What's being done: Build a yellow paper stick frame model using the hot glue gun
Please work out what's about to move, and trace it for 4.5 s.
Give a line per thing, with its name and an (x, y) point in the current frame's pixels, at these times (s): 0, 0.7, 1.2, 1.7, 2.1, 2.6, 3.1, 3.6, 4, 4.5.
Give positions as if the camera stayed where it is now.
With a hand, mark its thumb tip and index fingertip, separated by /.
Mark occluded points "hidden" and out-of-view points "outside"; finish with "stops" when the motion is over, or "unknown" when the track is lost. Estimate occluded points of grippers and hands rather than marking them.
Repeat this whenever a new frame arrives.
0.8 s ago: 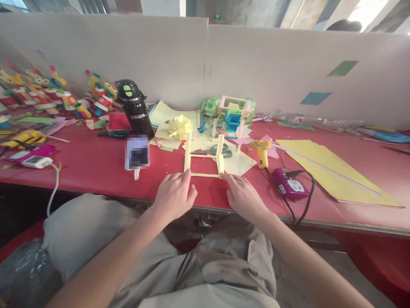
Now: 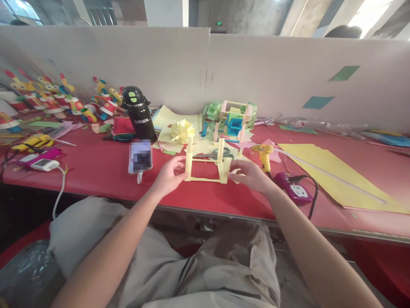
yellow paper stick frame: (207, 168) (205, 172) (201, 176) stops
left hand: (189, 173)/(188, 160) (184, 165)/(182, 156) (183, 166)/(186, 164) (177, 171)/(184, 171) (172, 159)/(178, 141) (176, 154)/(172, 147) (179, 156)/(177, 151) (176, 159)/(179, 141) (179, 162)/(187, 164) (182, 173)/(188, 170)
right hand: (228, 173)/(227, 170) (225, 162)/(220, 160) (219, 167)/(217, 166) (222, 173)/(216, 172) (216, 171)/(217, 173) stops

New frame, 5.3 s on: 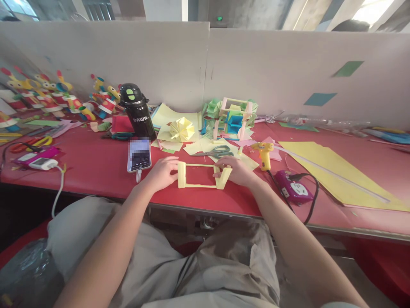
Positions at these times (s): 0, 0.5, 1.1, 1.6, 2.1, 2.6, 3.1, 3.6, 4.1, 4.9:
left hand: (180, 173)/(184, 176) (181, 175)/(186, 176) (178, 174)/(183, 178) (177, 174)/(180, 178) (176, 173)/(186, 169) (175, 174)/(185, 171) (174, 174)/(188, 170) (177, 171)/(189, 168) (180, 170)/(187, 169) (180, 167)/(186, 166)
right hand: (214, 174)/(215, 168) (214, 176)/(214, 172) (214, 173)/(213, 170) (215, 170)/(214, 171) (216, 169)/(214, 170) (215, 169)/(214, 171) (216, 165)/(217, 172) stops

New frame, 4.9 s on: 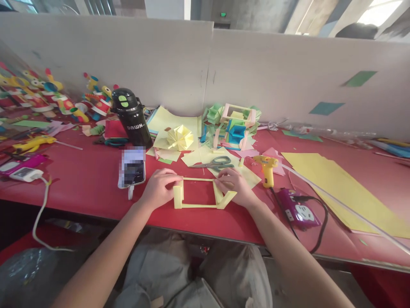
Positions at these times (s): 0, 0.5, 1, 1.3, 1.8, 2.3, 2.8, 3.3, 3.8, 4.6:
yellow paper stick frame: (201, 192) (202, 194) (203, 191) (208, 185) (208, 183) stops
yellow paper paddle wheel: (180, 138) (180, 138) (180, 138) (180, 138) (180, 138) (180, 138) (180, 138) (180, 138) (181, 138) (195, 122)
left hand: (177, 182)/(184, 180) (173, 186)/(186, 184) (182, 175)/(184, 174) (189, 167)/(189, 167) (188, 167)/(189, 163) (190, 165)/(190, 168) (188, 164)/(188, 164) (183, 162)/(188, 159) (175, 146)/(174, 144) (184, 136)/(184, 135)
right hand: (217, 181)/(216, 186) (218, 181)/(216, 185) (224, 178)/(221, 177) (226, 174)/(224, 177) (225, 171)/(224, 171) (224, 170)/(224, 172) (224, 170)/(224, 173) (224, 170)/(222, 171) (228, 169)/(225, 169) (229, 169)/(226, 168)

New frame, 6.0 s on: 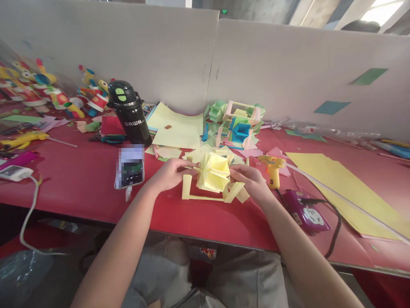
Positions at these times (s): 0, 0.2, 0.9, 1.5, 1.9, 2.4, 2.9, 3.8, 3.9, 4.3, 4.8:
yellow paper paddle wheel: (213, 172) (214, 169) (217, 166) (215, 171) (215, 165) (213, 170) (214, 172) (217, 183) stops
yellow hot glue gun: (274, 167) (274, 167) (274, 167) (274, 167) (274, 167) (274, 167) (274, 167) (274, 167) (274, 167) (273, 166) (279, 154)
left hand: (199, 172)/(201, 169) (199, 169)/(201, 168) (195, 167)/(195, 165) (191, 159)/(186, 174) (192, 164)/(190, 168) (191, 164)/(187, 172) (192, 169)/(188, 171) (183, 180)/(185, 157) (181, 170)/(186, 163) (186, 165)/(184, 164) (192, 162)/(189, 161)
right hand: (229, 170)/(226, 172) (229, 172)/(226, 173) (232, 170)/(231, 170) (233, 167)/(228, 178) (232, 169)/(230, 167) (232, 168)/(229, 174) (230, 171)/(228, 169) (258, 181)/(254, 187) (283, 190)/(283, 190) (265, 174)/(274, 170) (266, 160)/(267, 160)

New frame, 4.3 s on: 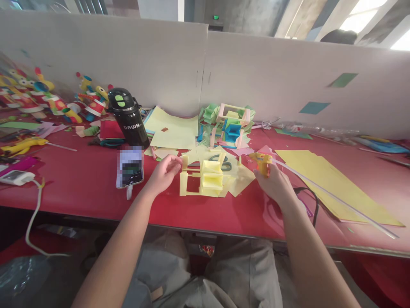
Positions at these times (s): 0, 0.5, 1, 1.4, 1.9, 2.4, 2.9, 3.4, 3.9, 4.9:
yellow hot glue gun: (263, 163) (266, 151) (226, 150) (209, 152) (209, 151) (210, 150) (225, 146) (221, 155) (213, 174) (207, 175)
left hand: (183, 164)/(181, 163) (188, 161)/(185, 160) (190, 160)/(187, 161) (191, 160)/(189, 161) (190, 159)/(188, 162) (188, 160)/(185, 164) (185, 160)/(183, 158) (186, 190)/(185, 189) (186, 192)/(188, 194) (185, 191)/(187, 194)
right hand: (256, 170)/(264, 167) (255, 157)/(256, 157) (218, 160)/(226, 164) (205, 162)/(216, 165) (205, 161)/(219, 165) (207, 159)/(222, 164) (217, 155)/(228, 160) (216, 168)/(238, 174) (214, 188)/(230, 187) (208, 189)/(231, 185)

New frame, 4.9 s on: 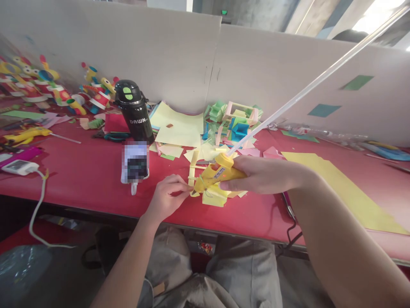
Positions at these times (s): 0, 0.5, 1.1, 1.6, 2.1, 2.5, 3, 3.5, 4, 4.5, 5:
yellow hot glue gun: (218, 174) (220, 174) (261, 145) (280, 156) (284, 164) (269, 169) (263, 170) (261, 169) (263, 169) (273, 171) (283, 177)
left hand: (191, 190)/(193, 192) (191, 189)/(193, 191) (193, 188)/(190, 189) (191, 189)/(189, 186) (180, 178)/(183, 177) (196, 143)/(201, 143) (221, 154)/(236, 154) (221, 156)/(238, 157) (220, 156)/(237, 158) (226, 150)/(236, 147) (235, 192)/(238, 183)
right hand: (218, 189)/(240, 185) (221, 189)/(242, 185) (248, 160)/(253, 165) (267, 159)/(262, 163) (271, 168)/(266, 168) (259, 174)/(258, 178) (254, 174)/(254, 178) (253, 173)/(251, 176) (253, 175)/(252, 177) (262, 176)/(262, 180) (275, 182)/(271, 189)

